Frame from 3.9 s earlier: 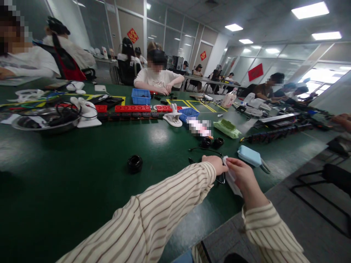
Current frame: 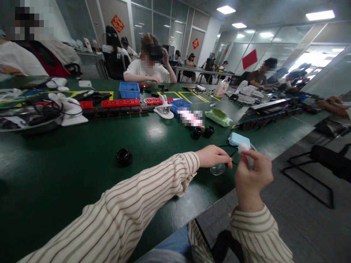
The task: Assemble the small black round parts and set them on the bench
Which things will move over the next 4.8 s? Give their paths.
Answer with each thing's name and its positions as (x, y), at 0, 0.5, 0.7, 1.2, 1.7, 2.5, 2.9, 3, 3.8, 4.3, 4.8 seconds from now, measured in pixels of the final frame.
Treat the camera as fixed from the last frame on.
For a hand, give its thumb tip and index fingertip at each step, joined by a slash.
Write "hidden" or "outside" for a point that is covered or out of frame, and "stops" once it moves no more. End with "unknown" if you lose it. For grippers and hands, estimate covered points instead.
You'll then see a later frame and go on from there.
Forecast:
black-framed eyeglasses: (226, 164) (222, 160) (224, 162) (225, 162) (224, 159) (220, 160) (221, 160) (223, 160) (226, 150) (227, 149) (224, 146)
white cleaning wipe: (245, 152) (230, 150) (235, 148) (236, 147) (241, 153) (233, 150) (231, 152) (235, 148) (227, 153) (218, 160) (237, 185)
left hand: (233, 160)/(232, 168) (228, 158)/(228, 165) (229, 158)/(229, 165) (229, 158)/(228, 166) (227, 156)/(225, 164) (226, 157)/(225, 165) (227, 156)/(226, 164) (227, 156)/(226, 164) (230, 146)/(229, 153) (230, 146)/(231, 152) (224, 141)/(228, 148)
right hand: (245, 153)/(243, 150) (236, 155)/(234, 152) (237, 155)/(234, 152) (236, 154)/(235, 152) (242, 149)/(243, 146) (234, 153)/(230, 151) (233, 154)/(229, 152) (233, 153)/(230, 152) (224, 159)/(221, 155) (219, 163)/(215, 161) (240, 175)/(236, 184)

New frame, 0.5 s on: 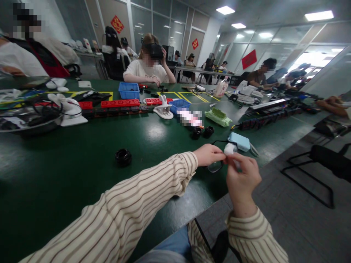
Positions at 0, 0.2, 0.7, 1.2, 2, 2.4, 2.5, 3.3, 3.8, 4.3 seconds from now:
black-framed eyeglasses: (222, 160) (224, 162) (225, 162) (224, 158) (220, 160) (221, 160) (223, 160) (226, 150) (227, 149) (224, 145)
white cleaning wipe: (230, 150) (235, 148) (236, 147) (241, 152) (233, 150) (231, 152) (235, 148) (227, 153) (218, 160) (237, 185)
left hand: (228, 158)/(228, 165) (229, 158)/(229, 165) (229, 158)/(228, 166) (227, 156)/(225, 164) (226, 157)/(225, 165) (227, 156)/(226, 164) (227, 156)/(226, 164) (230, 146)/(229, 153) (230, 145)/(231, 152) (224, 141)/(228, 148)
right hand: (236, 155)/(234, 152) (237, 155)/(234, 152) (236, 154)/(235, 152) (242, 149)/(243, 146) (234, 153)/(230, 151) (232, 154)/(229, 152) (233, 153)/(230, 152) (224, 159)/(221, 155) (219, 163)/(215, 161) (240, 175)/(236, 184)

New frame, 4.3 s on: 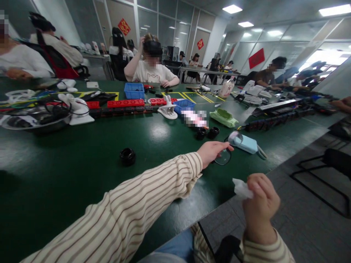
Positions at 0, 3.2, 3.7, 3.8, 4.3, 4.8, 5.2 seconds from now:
black-framed eyeglasses: (229, 148) (231, 149) (216, 209) (207, 241) (189, 219) (212, 173) (216, 156)
left hand: (228, 143)/(233, 150) (162, 208)/(167, 211) (159, 207)/(164, 163) (180, 230)/(185, 166) (183, 257)/(199, 176) (211, 174)/(220, 173) (213, 179)/(216, 181)
right hand: (246, 179)/(241, 188) (211, 154)/(215, 155) unknown

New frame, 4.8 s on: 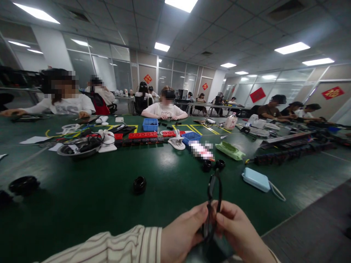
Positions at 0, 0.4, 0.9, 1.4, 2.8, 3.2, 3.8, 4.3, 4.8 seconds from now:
black-framed eyeglasses: (213, 206) (217, 192) (207, 195) (209, 196) (224, 150) (224, 160) stops
black round ring part: (140, 182) (140, 182) (140, 182) (140, 182) (140, 182) (140, 182) (135, 186) (138, 188) (137, 190)
left hand: (211, 206)/(223, 208) (215, 213)/(219, 217) (213, 217)/(219, 228) (205, 204)/(199, 209) (171, 254)/(169, 260) (122, 201)/(119, 204) (137, 197)/(139, 186) (139, 205)/(144, 188) (140, 207)/(143, 190)
right hand: (214, 219)/(210, 222) (218, 199)/(213, 203) (209, 204)/(214, 221) (211, 199)/(219, 216) (223, 147)/(227, 155) unknown

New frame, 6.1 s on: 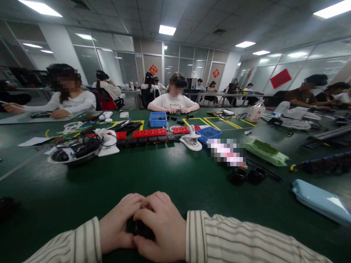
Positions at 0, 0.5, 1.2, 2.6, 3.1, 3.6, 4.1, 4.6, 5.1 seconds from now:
black round ring part: (139, 232) (140, 231) (140, 227) (139, 227) (142, 216) (146, 202) (128, 223) (191, 205) (249, 189)
black round ring part: (140, 226) (141, 222) (141, 219) (140, 219) (155, 210) (173, 194) stops
left hand: (146, 244)/(149, 218) (146, 246)/(152, 211) (145, 243)/(150, 213) (145, 238)/(151, 205) (145, 235)/(150, 213) (146, 219)/(145, 190) (134, 238)/(142, 189) (132, 246)/(141, 189) (131, 246)/(140, 189)
right hand: (133, 245)/(135, 222) (123, 262)/(133, 216) (128, 247)/(136, 214) (144, 238)/(128, 219) (148, 224)/(149, 200) (172, 205)/(175, 195) (125, 237)/(121, 224) (266, 234)/(251, 230) (254, 195)/(252, 185)

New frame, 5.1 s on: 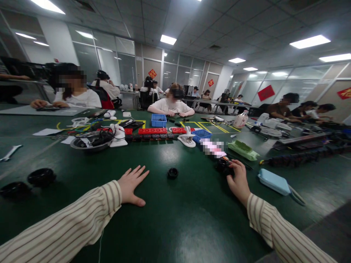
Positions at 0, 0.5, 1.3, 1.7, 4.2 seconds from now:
black round ring part: (173, 173) (173, 175) (243, 193) (247, 163) (123, 152)
left hand: (145, 205)/(149, 171) (145, 205)/(149, 171) (146, 204)/(149, 172) (146, 205)/(149, 171) (149, 204)/(149, 196)
right hand: (230, 174)/(229, 167) (173, 181)/(173, 165) (234, 187)/(231, 180) (240, 159)/(245, 161) (116, 156)/(118, 152)

